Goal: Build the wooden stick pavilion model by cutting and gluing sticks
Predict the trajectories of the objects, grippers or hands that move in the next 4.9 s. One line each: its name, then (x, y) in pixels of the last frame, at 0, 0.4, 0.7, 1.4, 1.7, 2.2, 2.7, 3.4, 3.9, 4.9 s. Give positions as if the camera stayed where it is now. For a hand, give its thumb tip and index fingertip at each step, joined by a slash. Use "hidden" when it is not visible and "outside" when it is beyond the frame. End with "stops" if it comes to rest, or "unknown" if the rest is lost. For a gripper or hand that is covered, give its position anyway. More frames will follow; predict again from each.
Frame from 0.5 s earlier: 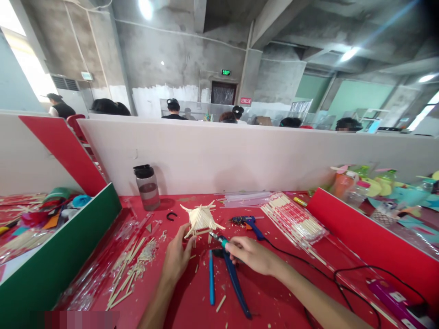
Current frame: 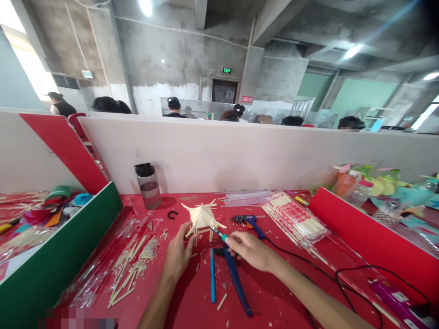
green-handled cutting pliers: (226, 239) (226, 239) (226, 239) (224, 239) (224, 239) (227, 243) (225, 240) (225, 238) (234, 254) (269, 231)
left hand: (195, 235)/(193, 225) (195, 235)/(193, 225) (195, 235)/(193, 225) (195, 235)/(193, 228) (195, 234)/(193, 227) (195, 235)/(193, 228) (195, 234)/(193, 228) (195, 235)/(193, 228) (190, 233)/(190, 228) (186, 234)/(186, 229)

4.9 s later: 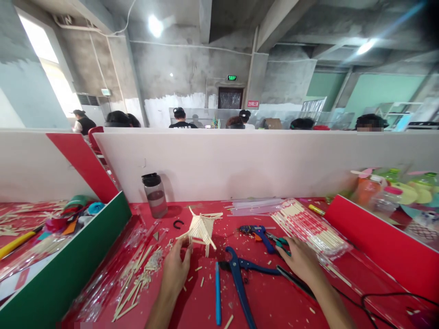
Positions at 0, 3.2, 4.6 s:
green-handled cutting pliers: (280, 243) hidden (225, 251)
left hand: (191, 245)/(191, 240) (197, 251)/(199, 247) (196, 250)/(202, 248)

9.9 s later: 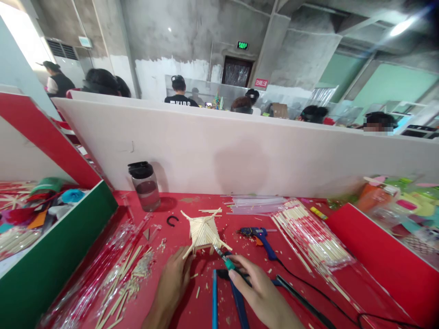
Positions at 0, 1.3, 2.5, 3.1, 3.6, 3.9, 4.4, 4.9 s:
wooden stick pavilion model: (204, 232) (204, 232) (204, 232) (203, 232) (203, 232) (203, 232) (203, 230) (196, 226)
left hand: (192, 256)/(198, 248) (192, 257)/(198, 248) (192, 255)/(199, 248) (192, 256)/(198, 249) (192, 256)/(197, 248) (192, 256)/(197, 249) (201, 259)/(203, 255) (198, 252)/(198, 260)
right hand: (232, 270)/(229, 257) (231, 275)/(226, 264) (229, 270)/(227, 256) (230, 271)/(225, 265) (233, 276)/(229, 262) (231, 271)/(227, 259) (236, 263)/(224, 260) (240, 265)/(228, 263)

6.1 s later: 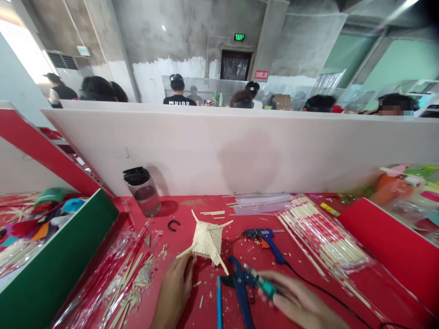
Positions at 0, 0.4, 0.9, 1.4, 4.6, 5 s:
green-handled cutting pliers: (263, 255) (284, 248) (277, 239) (278, 238) (280, 244) (280, 244)
left hand: (193, 262)/(196, 255) (194, 262)/(196, 257) (196, 261)/(199, 259) (196, 261)/(199, 259) (200, 287)/(200, 288) (202, 311)/(205, 311)

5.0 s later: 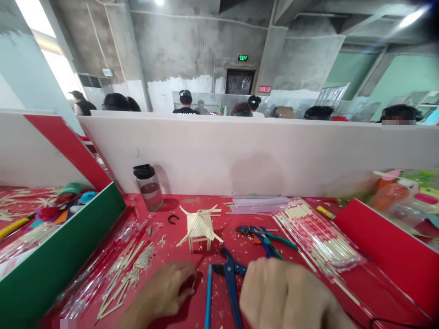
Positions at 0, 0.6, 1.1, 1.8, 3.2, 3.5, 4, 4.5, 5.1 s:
wooden stick pavilion model: (200, 228) (200, 228) (200, 228) (200, 228) (205, 212) stops
short wooden stick piece: (193, 284) (205, 257) (211, 245) (223, 257) (214, 245) (214, 244) (214, 244) (215, 245) (203, 237)
left hand: (192, 288)/(195, 289) (203, 260)/(207, 258) (215, 244)/(211, 256) (219, 262)/(223, 264) (212, 247)/(214, 251) (212, 246)/(214, 251) (213, 246)/(214, 253) (212, 245)/(214, 250) (202, 239)/(205, 245)
right hand: outside (219, 225)/(220, 232) (221, 235)/(216, 240) (233, 238)/(233, 243) (214, 229)/(212, 227) (218, 228)/(217, 222) (231, 249)/(237, 249) (232, 314)/(236, 262) (228, 269)/(225, 253)

